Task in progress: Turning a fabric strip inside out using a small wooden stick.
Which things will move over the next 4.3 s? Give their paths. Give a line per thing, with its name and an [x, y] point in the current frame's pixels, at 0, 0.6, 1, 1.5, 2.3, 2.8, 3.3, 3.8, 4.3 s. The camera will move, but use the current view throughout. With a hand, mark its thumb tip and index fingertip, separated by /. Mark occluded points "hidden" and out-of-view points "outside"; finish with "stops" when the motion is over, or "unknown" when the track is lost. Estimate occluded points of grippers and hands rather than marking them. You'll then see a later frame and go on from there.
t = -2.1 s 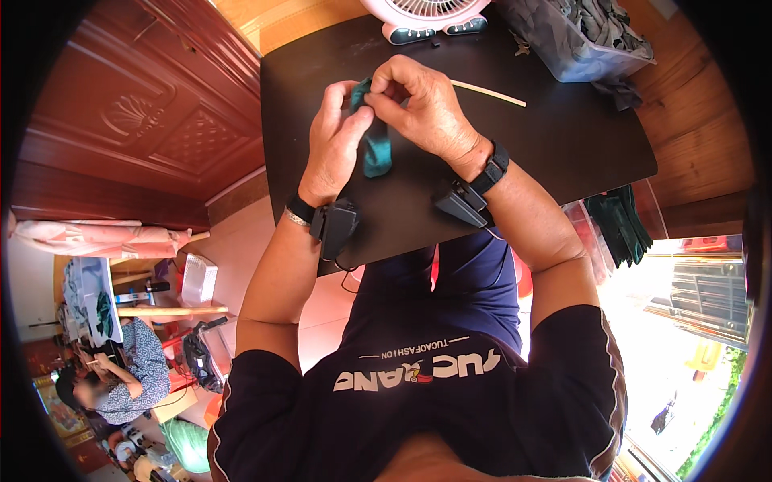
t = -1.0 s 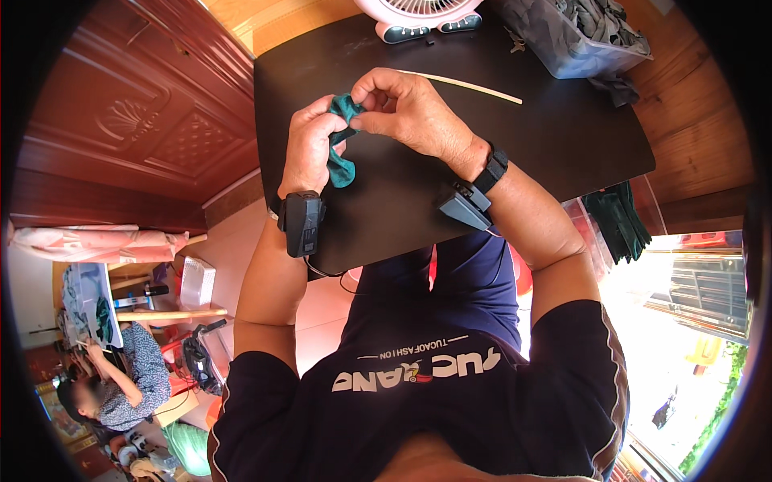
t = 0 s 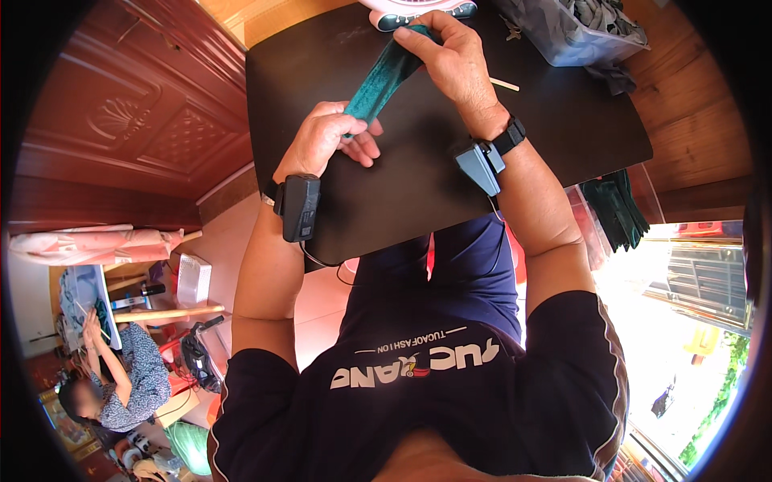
dark green velvet fabric strip: [386, 75] [354, 130] [318, 106] [276, 105] [302, 96] [285, 101] [279, 104] [278, 104] [284, 100]
thin wooden stick: [498, 82] [498, 82] [450, 70] [367, 75] [341, 105] [339, 121] [333, 122] [333, 121] [332, 115]
left hand: [360, 124]/[375, 131] [334, 80]/[368, 87] [296, 82]/[323, 90] [248, 88]/[280, 78] [274, 81]/[308, 74] [268, 87]/[286, 83] [269, 89]/[286, 88] [271, 90]/[285, 94] [272, 90]/[290, 93]
right hand: [397, 36]/[403, 34] [372, 114]/[358, 99] [412, 63]/[417, 47] [372, 80]/[378, 75] [348, 110]/[354, 103] [349, 123]/[344, 116] [347, 126]/[338, 120] [346, 125]/[336, 118] [341, 120]/[332, 112]

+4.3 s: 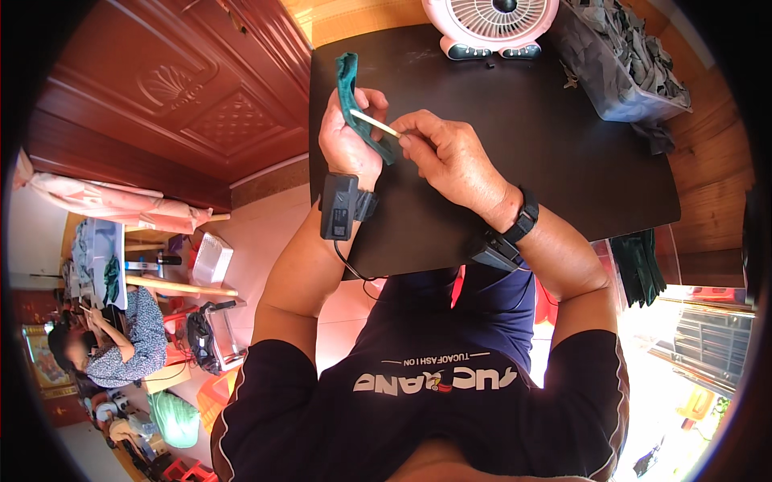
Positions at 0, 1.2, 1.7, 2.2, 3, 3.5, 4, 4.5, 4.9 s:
dark green velvet fabric strip: [352, 108] [375, 116] [388, 109] [394, 102] [384, 102] [378, 104] [383, 117] stops
thin wooden stick: [401, 135] [417, 123] [421, 110] [425, 108] [421, 119] stops
left hand: [343, 96]/[359, 103] [363, 95]/[376, 88] [394, 122]/[398, 127] [403, 116]/[407, 98] [372, 104]/[389, 88] [353, 94]/[368, 74] [337, 99]/[348, 77] [338, 103]/[349, 91] [339, 100]/[354, 88]
right hand: [406, 141]/[398, 131] [425, 140]/[423, 136] [435, 117]/[431, 108] [433, 115]/[429, 114] [428, 122]/[424, 131] [428, 124]/[422, 138] [428, 121]/[425, 137] [430, 122]/[428, 138] [432, 120]/[432, 137]

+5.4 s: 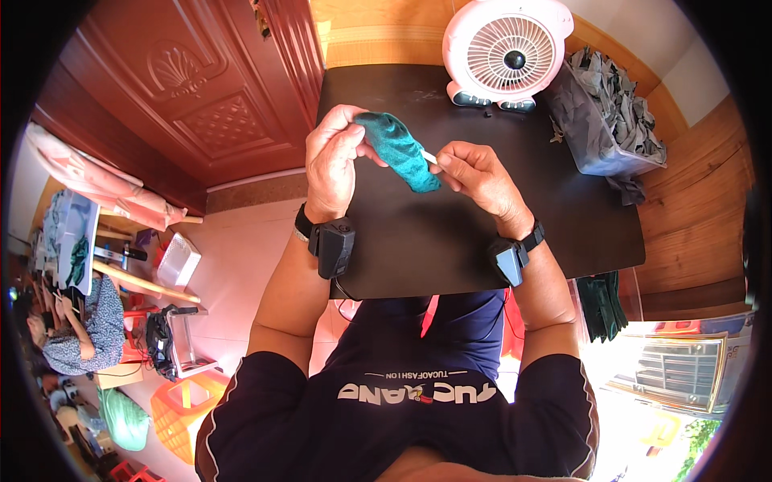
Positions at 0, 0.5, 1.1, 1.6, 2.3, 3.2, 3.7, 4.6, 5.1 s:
left hand: [356, 121]/[374, 119] [350, 125]/[363, 121] [362, 123]/[379, 123] [351, 127]/[367, 123] [357, 130]/[369, 132] [362, 136]/[376, 114] [350, 135]/[374, 128] [364, 136]/[378, 123] [378, 140]/[390, 135]
right hand: [439, 156]/[434, 173] [440, 155]/[434, 173] [441, 156]/[436, 174] [441, 157]/[436, 175] [440, 159]/[435, 176] [438, 158]/[434, 178] [435, 165]/[430, 170] [431, 162]/[426, 168] [427, 179]/[406, 142]

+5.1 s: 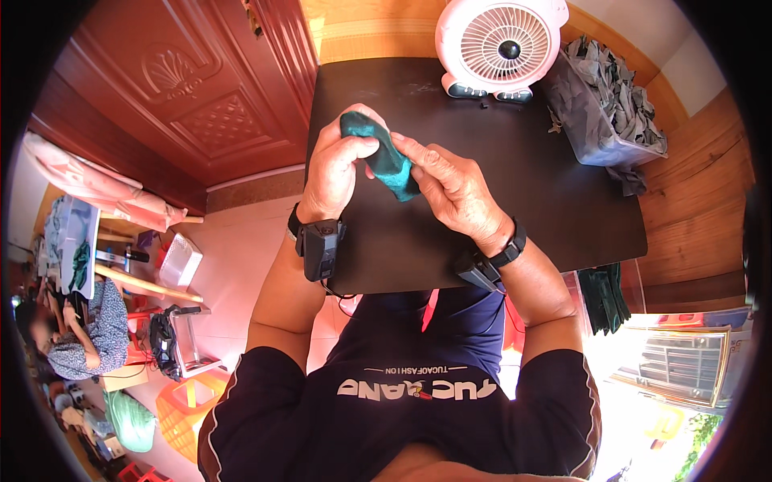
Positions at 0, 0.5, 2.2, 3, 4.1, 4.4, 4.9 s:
dark green velvet fabric strip: [386, 157] [384, 175] [395, 281] [403, 274] [406, 267] [413, 263] [405, 263]
thin wooden stick: [409, 160] [417, 176] hidden [425, 274] stops
left hand: [369, 138]/[381, 132] [350, 153]/[365, 158] [360, 249]/[384, 253] [363, 235]/[393, 223] [385, 239]/[402, 243] [403, 245]/[405, 256] [380, 246]/[395, 222]
right hand: [420, 175]/[397, 138] [426, 189]/[402, 161] [414, 292]/[403, 266] [425, 285]/[415, 268] [418, 285]/[416, 277] [422, 276]/[426, 267] [425, 277]/[419, 273]

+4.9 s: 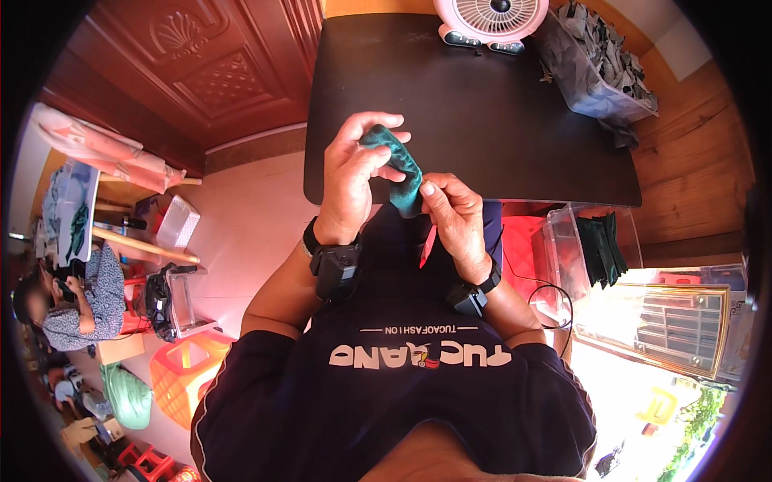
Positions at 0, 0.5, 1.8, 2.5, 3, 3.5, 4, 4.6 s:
dark green velvet fabric strip: [404, 169] [405, 183] [409, 184] [408, 183] [406, 174] [393, 153] [392, 154] [413, 155]
thin wooden stick: [425, 185] [423, 190] hidden hidden [425, 180] [419, 173] [411, 178] hidden
left hand: [380, 143]/[395, 125] [379, 158]/[399, 161] [389, 163]/[409, 165] [385, 160]/[409, 144] [383, 135]/[403, 145] [362, 115]/[380, 118] [390, 128]/[388, 125] [418, 219]/[421, 208]
right hand: [423, 188]/[417, 187] [424, 196]/[418, 196] [423, 196]/[422, 196] [423, 191]/[422, 193] [423, 184]/[418, 191] [430, 183]/[420, 190] [425, 191]/[421, 195] [432, 164]/[424, 172]

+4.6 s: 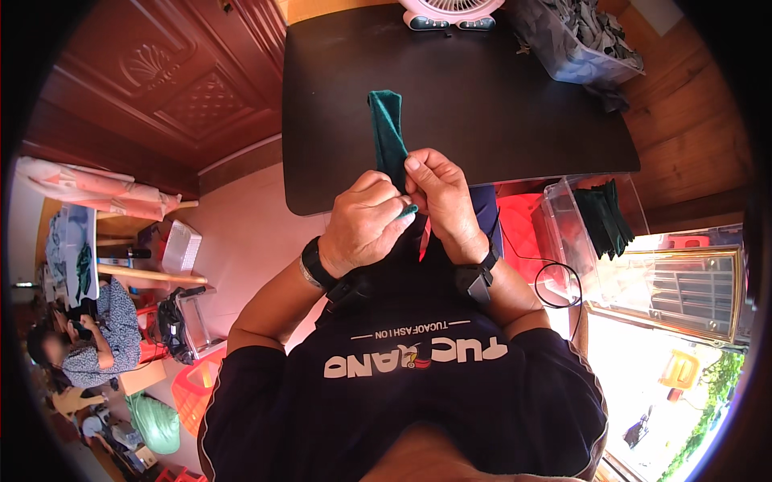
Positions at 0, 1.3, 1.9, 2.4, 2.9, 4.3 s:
dark green velvet fabric strip: [391, 151] [377, 162] [374, 162] [377, 159] [375, 169] [378, 173]
left hand: [405, 216]/[406, 204] [363, 140]/[370, 118] [345, 137]/[368, 123] [347, 140]/[373, 124] [341, 145]/[365, 138] [362, 150]/[366, 165]
right hand: [412, 158]/[405, 167] [410, 185]/[399, 181] [411, 188]/[404, 180] [409, 189]/[403, 177] [406, 193]/[404, 183] [405, 191]/[396, 192]

